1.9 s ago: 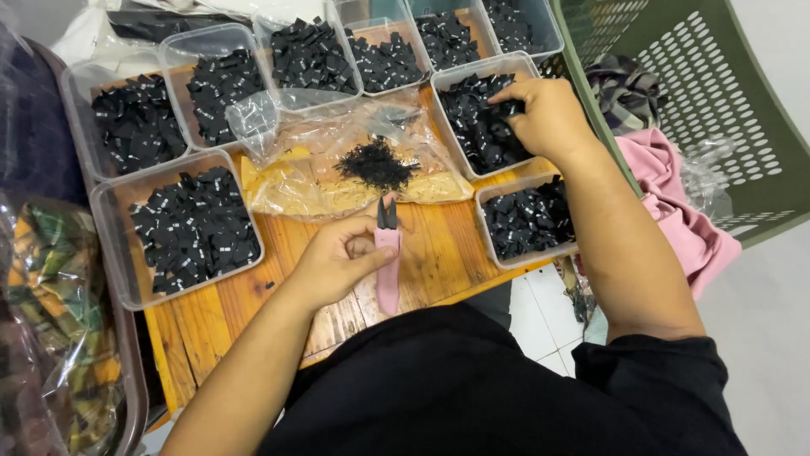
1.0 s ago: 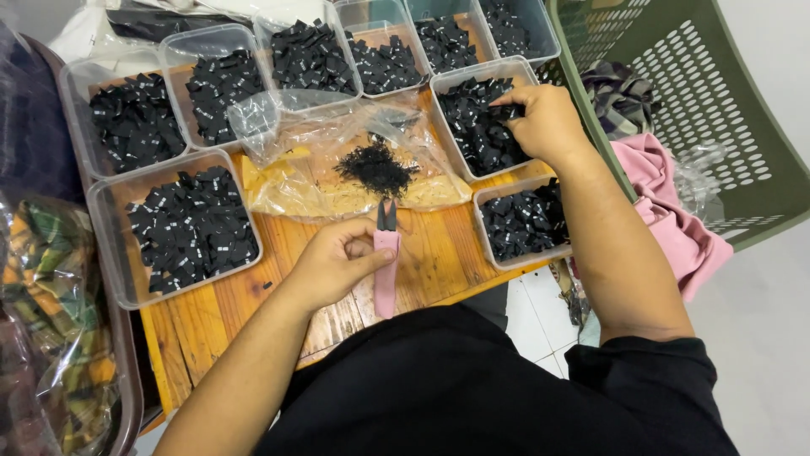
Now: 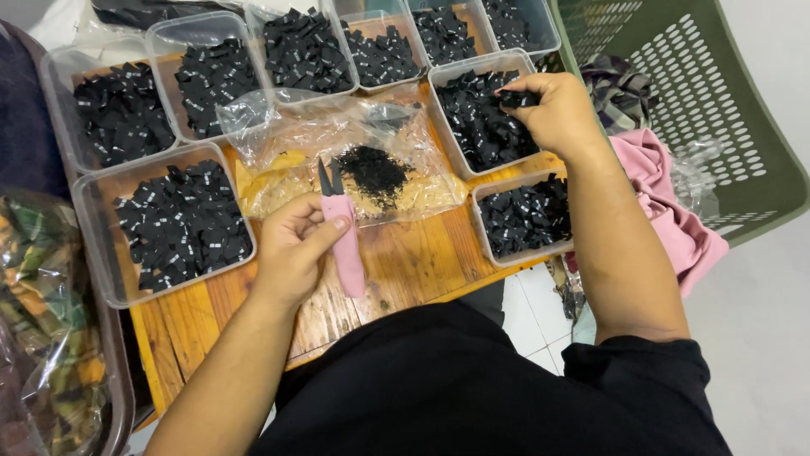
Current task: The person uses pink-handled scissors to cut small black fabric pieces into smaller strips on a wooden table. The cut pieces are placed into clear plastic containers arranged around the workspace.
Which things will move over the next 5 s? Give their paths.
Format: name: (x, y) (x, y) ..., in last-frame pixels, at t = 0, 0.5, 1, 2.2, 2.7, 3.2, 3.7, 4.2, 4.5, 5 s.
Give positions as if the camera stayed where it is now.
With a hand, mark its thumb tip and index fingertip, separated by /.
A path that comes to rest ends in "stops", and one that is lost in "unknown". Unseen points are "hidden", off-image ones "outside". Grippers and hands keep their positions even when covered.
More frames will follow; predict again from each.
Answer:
pink-handled thread snips: (339, 223) (323, 216) (292, 207) (302, 209) (302, 210) (308, 214) (308, 213) (308, 214) (298, 211) (301, 211)
handful of black fabric labels: (516, 101) (458, 172) (379, 264) (371, 273) (369, 267) (368, 269) stops
left hand: (346, 223)/(346, 209) (324, 212)/(321, 201) (293, 204)/(289, 194) (323, 215)/(310, 204) (313, 213)/(304, 200) (320, 215)/(310, 201) (319, 211)/(309, 198) (318, 212)/(308, 199) (308, 212)/(299, 197) (311, 213)/(303, 197)
right hand: (502, 109)/(497, 92) (449, 185)/(434, 165) (384, 264)/(362, 257) (386, 266)/(371, 256) (396, 271)/(394, 271) (373, 275)/(387, 262) (376, 327)/(359, 254) (373, 311)/(365, 247) (364, 316)/(374, 230) (364, 312)/(370, 234)

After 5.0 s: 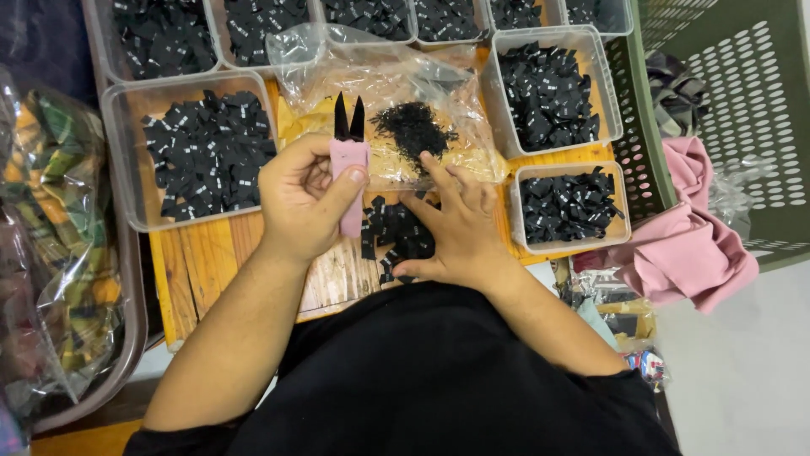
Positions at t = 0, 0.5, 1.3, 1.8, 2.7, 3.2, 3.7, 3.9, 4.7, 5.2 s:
pink-handled thread snips: (349, 161) (344, 159) (335, 155) (323, 153) (216, 125) (201, 122) (220, 124) (248, 128) (390, 185) (430, 203)
handful of black fabric labels: (399, 236) (390, 238) (400, 242) (406, 232) (419, 237) (422, 243) stops
left hand: (360, 165)/(353, 147) (354, 162)/(346, 140) (346, 161)/(336, 143) (335, 158)/(326, 140) (220, 124)/(223, 113) (208, 121)/(211, 113) (227, 120)/(227, 109) (253, 131)/(245, 117) (409, 190)/(402, 172) (431, 217)/(422, 201)
right hand: (389, 278)/(406, 200) (369, 283)/(377, 199) (394, 281)/(415, 207) (363, 272)/(362, 249) (356, 251)/(347, 221) (302, 230)/(286, 229) (321, 236)/(312, 234) (345, 219)/(347, 212) (433, 147)/(421, 135) (431, 223)/(436, 160)

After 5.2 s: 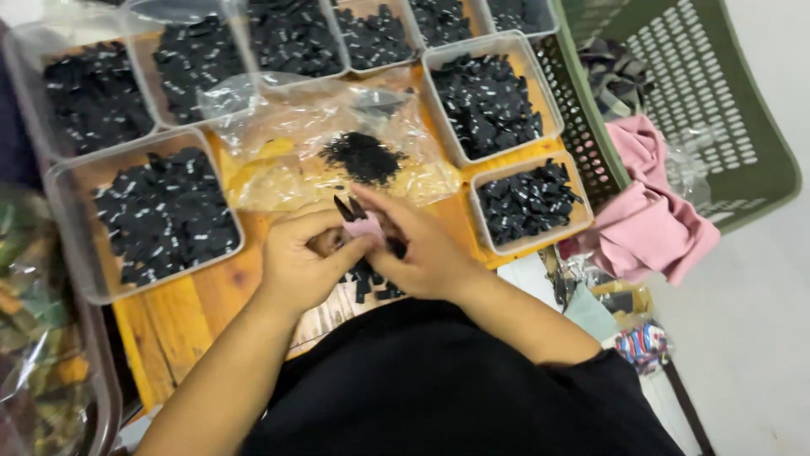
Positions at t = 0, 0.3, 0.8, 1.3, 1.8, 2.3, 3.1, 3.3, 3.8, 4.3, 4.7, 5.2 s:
pink-handled thread snips: (362, 228) (380, 232) (417, 242) (392, 238) (388, 240) (382, 238) (370, 231) (370, 232) (368, 238) (374, 237) (378, 236) (390, 251)
left hand: (368, 240)/(356, 227) (380, 240)/(371, 224) (359, 232)/(362, 222) (401, 248)/(385, 231) (390, 244)/(373, 219) (387, 239)/(373, 225) (369, 222)/(361, 211) (380, 227)/(371, 212) (382, 239)/(375, 202) (393, 255)/(375, 202) (379, 237)/(358, 199) (395, 261)/(378, 221)
right hand: (366, 246)/(356, 187) (389, 245)/(358, 202) (425, 225)/(391, 236) (387, 242)/(386, 248) (392, 241)/(384, 239) (381, 250)/(384, 235) (394, 231)/(387, 222) (380, 240)/(387, 217) (390, 245)/(393, 225) (375, 254)/(378, 233) (381, 251)/(378, 233) (382, 270)/(375, 197)

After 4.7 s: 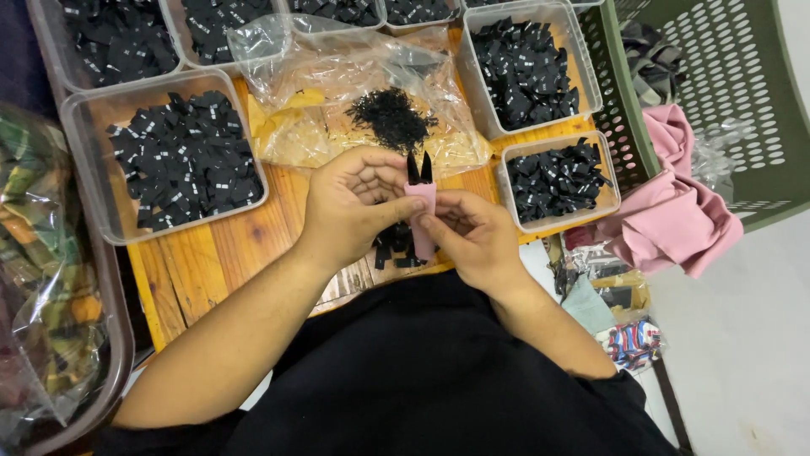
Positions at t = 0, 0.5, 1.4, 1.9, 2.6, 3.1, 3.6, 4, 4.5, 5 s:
pink-handled thread snips: (420, 203) (434, 218) (493, 207) (495, 211) (441, 244) (456, 235) (449, 230) (448, 224) (438, 208) (422, 194)
single black fabric label: hidden hidden hidden hidden (385, 206) (394, 214) (401, 202) (404, 194) (404, 181) (395, 167)
left hand: (424, 202)/(406, 161) (442, 228)/(429, 184) (392, 213)/(403, 203) (401, 225)/(398, 215) (398, 211)/(402, 207) (400, 223)/(401, 210) (403, 213)/(409, 210) (405, 202)/(407, 193) (401, 185)/(404, 176) (390, 169)/(392, 157)
right hand: (420, 219)/(419, 200) (420, 238)/(425, 160) (474, 209)/(450, 185) (479, 202)/(453, 206) (420, 249)/(415, 258) (439, 235)/(428, 239) (454, 223)/(433, 232) (454, 218)/(428, 229) (440, 212)/(422, 224) (425, 195)/(411, 210)

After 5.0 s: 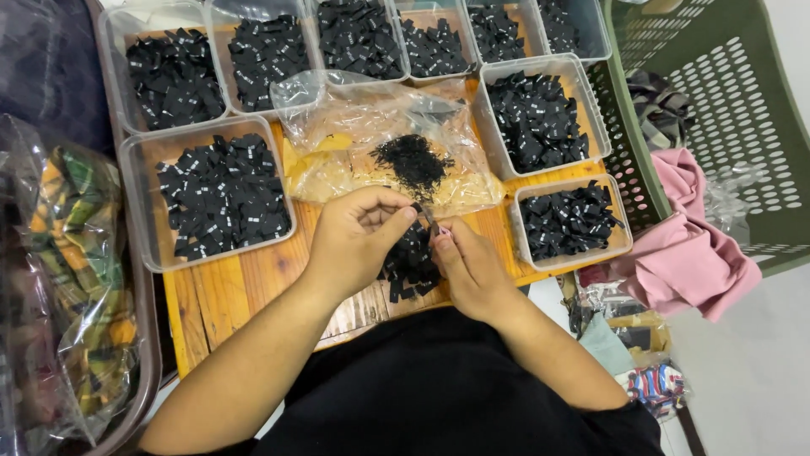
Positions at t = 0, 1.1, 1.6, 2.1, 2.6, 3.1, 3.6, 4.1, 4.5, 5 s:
right hand: (443, 234)/(429, 248) (432, 231)/(424, 235) (424, 227)/(420, 228) (425, 226)/(420, 229) (422, 224)/(418, 229) (424, 226)/(422, 237) (433, 220)/(425, 230) (427, 226)/(422, 231) stops

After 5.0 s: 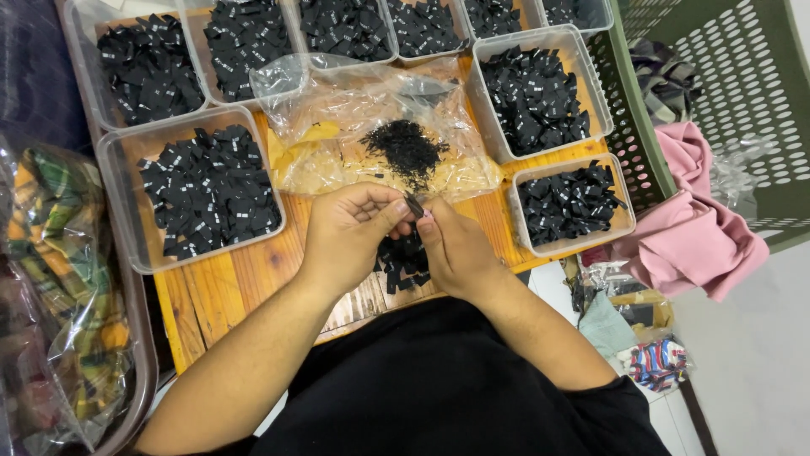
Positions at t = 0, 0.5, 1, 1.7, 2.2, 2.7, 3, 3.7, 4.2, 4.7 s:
pink-handled thread snips: (424, 217) (422, 214) (431, 204) (422, 209) (437, 202) (441, 204) (441, 204) (428, 213) stops
single black fabric label: (408, 200) (407, 198) (405, 192) (405, 192) (403, 191) (394, 194) (389, 190) (405, 193) (408, 199) (409, 201)
left hand: (405, 204)/(409, 200) (402, 201)/(404, 200) (398, 193)/(401, 189) (399, 195)/(402, 192) (400, 188)/(401, 179) (395, 193)/(396, 179) (389, 190)/(385, 171) (397, 192)/(385, 172) (403, 201)/(390, 176) (406, 204)/(392, 178)
right hand: (417, 212)/(412, 220) (418, 215)/(416, 222) (435, 198)/(426, 218) (422, 211)/(417, 219) (443, 201)/(428, 219) (446, 203)/(427, 223) (447, 206)/(428, 225) (432, 215)/(423, 228) (427, 218)/(421, 222) (425, 217)/(418, 223)

